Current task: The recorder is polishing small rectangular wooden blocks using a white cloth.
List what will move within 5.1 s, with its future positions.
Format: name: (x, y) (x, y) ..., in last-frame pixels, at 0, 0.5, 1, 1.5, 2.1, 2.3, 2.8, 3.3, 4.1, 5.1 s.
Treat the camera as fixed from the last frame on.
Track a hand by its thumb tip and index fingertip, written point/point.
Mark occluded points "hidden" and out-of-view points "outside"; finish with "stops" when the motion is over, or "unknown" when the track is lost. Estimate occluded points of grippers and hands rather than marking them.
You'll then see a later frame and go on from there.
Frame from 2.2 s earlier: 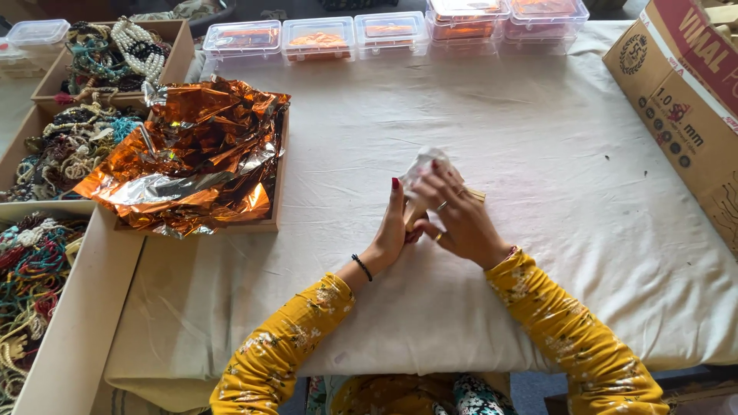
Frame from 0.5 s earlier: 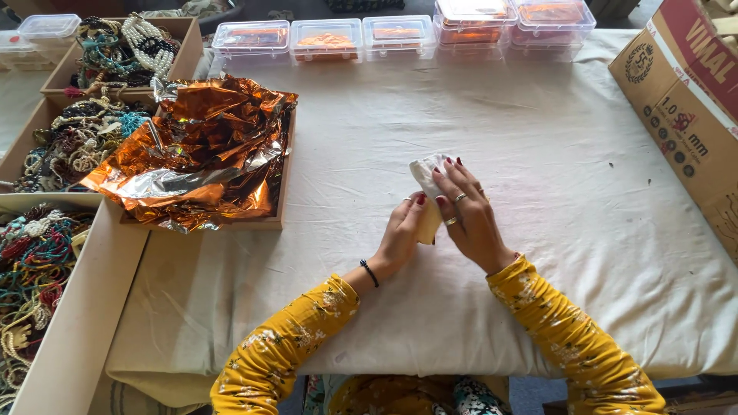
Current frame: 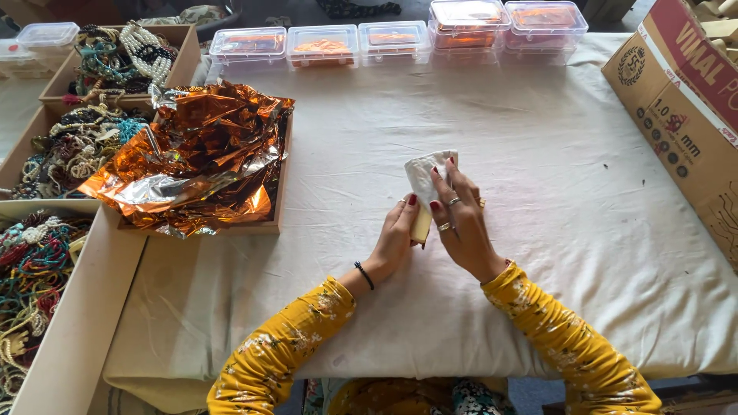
white polishing cloth: (426, 175) (435, 175) (411, 180) (405, 185) (443, 186) (458, 160) (443, 195) (437, 169) (415, 186) (424, 200)
small rectangular wooden block: (423, 218) (429, 212) (410, 205) (407, 206) (443, 219) (430, 194) (445, 223) (427, 209) (429, 198) (417, 218)
left hand: (411, 199)/(426, 200) (410, 198)/(422, 185) (393, 191)/(418, 188) (394, 191)/(415, 189) (419, 196)/(419, 192) (406, 186)/(413, 187) (450, 232)/(447, 212) (411, 197)/(423, 186) (391, 183)/(416, 195) (396, 188)/(424, 203)
right hand: (432, 206)/(430, 176) (419, 222)/(439, 175) (411, 233)/(426, 185) (401, 241)/(415, 191) (466, 190)/(459, 185) (479, 175)/(470, 173) (461, 185)/(452, 179) (443, 196)/(438, 176) (415, 229)/(402, 205) (429, 216)/(429, 201)

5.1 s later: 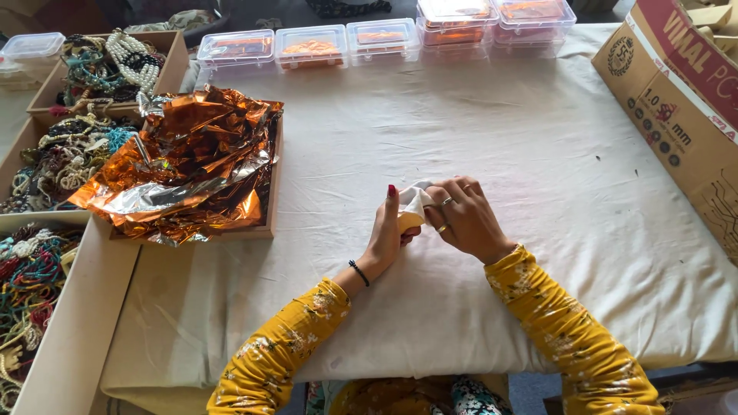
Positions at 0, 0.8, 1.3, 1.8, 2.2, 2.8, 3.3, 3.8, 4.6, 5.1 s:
white polishing cloth: (416, 198) (439, 230) (431, 206) (418, 195) (391, 211) (409, 186) (424, 179) (429, 181) (403, 195) (410, 191)
small rectangular wooden block: (411, 217) (425, 214) (415, 202) (400, 186) (403, 184) (416, 215) (419, 220) (423, 217) (412, 217) (412, 218)
left hand: (389, 187)/(418, 201) (409, 194)/(419, 190) (403, 192)/(397, 180) (396, 195)/(408, 190) (390, 201)/(401, 188) (411, 204)/(416, 193) (421, 207)/(429, 196) (414, 197)/(421, 190) (398, 199)/(418, 211) (386, 194)/(421, 204)
right hand: (422, 215)/(421, 199) (432, 200)/(436, 212) (438, 197)/(425, 205) (443, 202)/(436, 184) (415, 224)/(400, 193) (427, 208)/(423, 171) (436, 196)/(433, 180) (448, 188)/(443, 182) (423, 213)/(412, 188) (418, 216)/(409, 193)

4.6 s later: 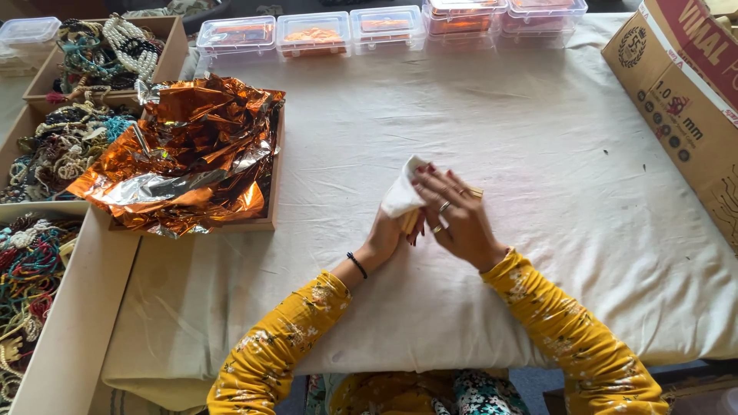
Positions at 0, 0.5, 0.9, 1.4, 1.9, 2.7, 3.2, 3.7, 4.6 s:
white polishing cloth: (405, 190) (411, 185) (406, 186) (413, 179) (415, 182) (418, 179) (435, 179) (411, 183) (421, 176)
small rectangular wooden block: (413, 212) (413, 213) (410, 213) (414, 210) (415, 212) (416, 215) (432, 207) (414, 215) (416, 210)
left hand: (399, 193)/(419, 206) (387, 189)/(422, 199) (379, 184)/(421, 198) (388, 184)/(423, 203) (387, 185)/(425, 196) (411, 203)/(425, 198) (441, 216)/(435, 192) (399, 190)/(422, 200) (397, 189)/(419, 209)
right hand: (424, 208)/(414, 183) (419, 211)/(410, 187) (414, 214)/(407, 187) (421, 208)/(416, 184) (428, 206)/(420, 181) (425, 203)/(420, 173) (454, 176)/(447, 179) (417, 207)/(409, 185) (426, 198)/(420, 171)

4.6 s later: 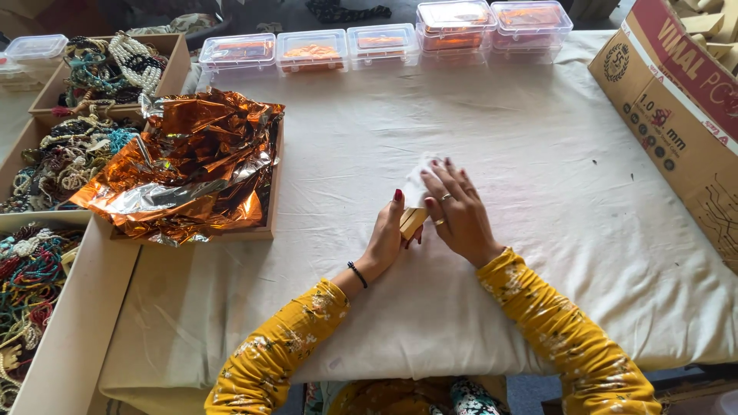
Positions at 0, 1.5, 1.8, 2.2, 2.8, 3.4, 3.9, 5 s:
white polishing cloth: (420, 182) (412, 196) (432, 183) (429, 185) (412, 191) (437, 190) (410, 191) (427, 186)
small rectangular wooden block: (415, 216) (419, 201) (413, 217) (411, 216) (423, 217) (437, 217) (409, 217) (420, 218)
left hand: (396, 195)/(417, 215) (378, 191)/(412, 190) (384, 194)/(408, 198) (385, 192)/(417, 205) (382, 189)/(411, 195) (439, 219)/(440, 217) (384, 191)/(413, 206) (429, 213)/(426, 208)
right hand: (424, 204)/(419, 178) (397, 249)/(399, 206) (413, 226)/(421, 185) (410, 231)/(412, 187) (402, 238)/(408, 192) (456, 183)/(449, 187) (409, 227)/(404, 208) (438, 199)/(433, 179)

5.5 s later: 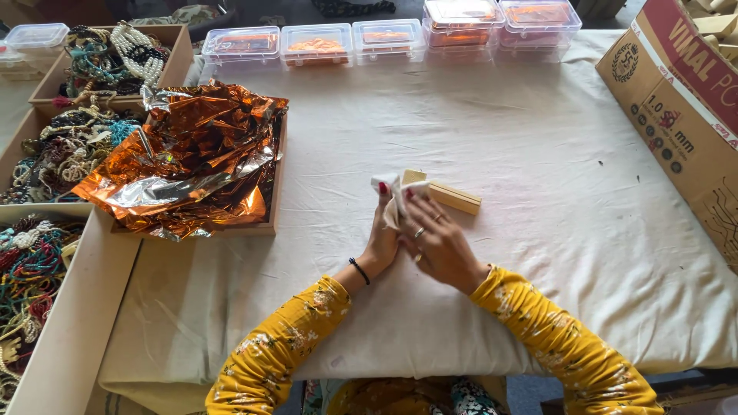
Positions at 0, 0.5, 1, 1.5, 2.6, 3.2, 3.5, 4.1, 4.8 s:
white polishing cloth: (397, 198) (389, 197) (395, 192) (396, 185) (385, 212) (397, 193) (395, 210) (406, 189) (403, 187)
small rectangular wooden block: (411, 193) (397, 189) (406, 188) (399, 193) (398, 184) (397, 201) (404, 186) (400, 208) (401, 204)
left hand: (385, 194)/(410, 191) (367, 185)/(404, 184) (378, 182)/(409, 180) (381, 183)/(404, 179) (380, 186)/(409, 194) (373, 195)/(402, 212) (367, 181)/(416, 190) (374, 195)/(403, 210) (389, 193)/(409, 190)
right hand: (410, 229)/(402, 203) (393, 244)/(395, 198) (394, 243)/(397, 195) (404, 230)/(401, 195) (391, 255)/(390, 207) (400, 244)/(398, 205) (390, 256)/(392, 208) (404, 239)/(403, 198) (399, 239)/(418, 180)

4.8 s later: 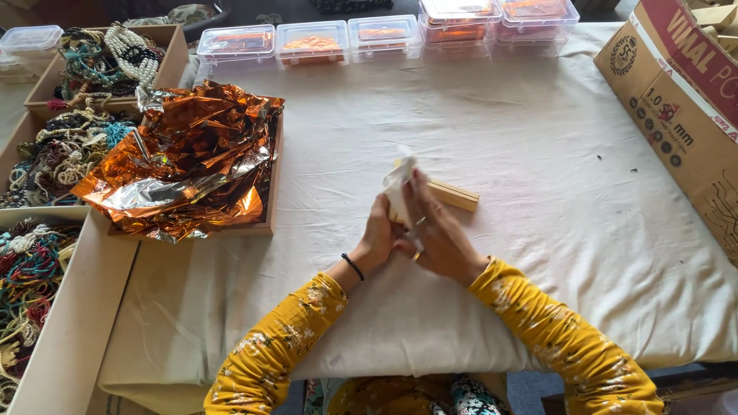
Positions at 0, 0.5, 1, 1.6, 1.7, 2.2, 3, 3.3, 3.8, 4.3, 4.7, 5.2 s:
white polishing cloth: (400, 184) (395, 191) (401, 204) (424, 178) (427, 179) (424, 188) (434, 177) (425, 186) (432, 178) (437, 174) (438, 173) (417, 174)
small rectangular wooden block: (399, 202) (405, 177) (405, 183) (410, 207) stops
left hand: (387, 191)/(406, 188) (395, 198)/(408, 196) (369, 173)/(409, 179) (390, 182)/(424, 199) (392, 182)/(426, 198) (392, 180)/(419, 207) (392, 180)/(428, 199) (391, 181)/(422, 204) (390, 181)/(421, 206) (393, 182)/(425, 198) (393, 183)/(426, 203) (392, 195)/(412, 185)
right hand: (397, 236)/(414, 177) (393, 245)/(400, 191) (403, 234)/(399, 206) (429, 205)/(426, 196) (430, 204)/(430, 195) (427, 214)/(421, 204) (432, 206)/(430, 196) (425, 215)/(420, 207) (430, 206)/(426, 195) (436, 202)/(433, 194) (437, 200)/(433, 193) (400, 229)/(422, 170)

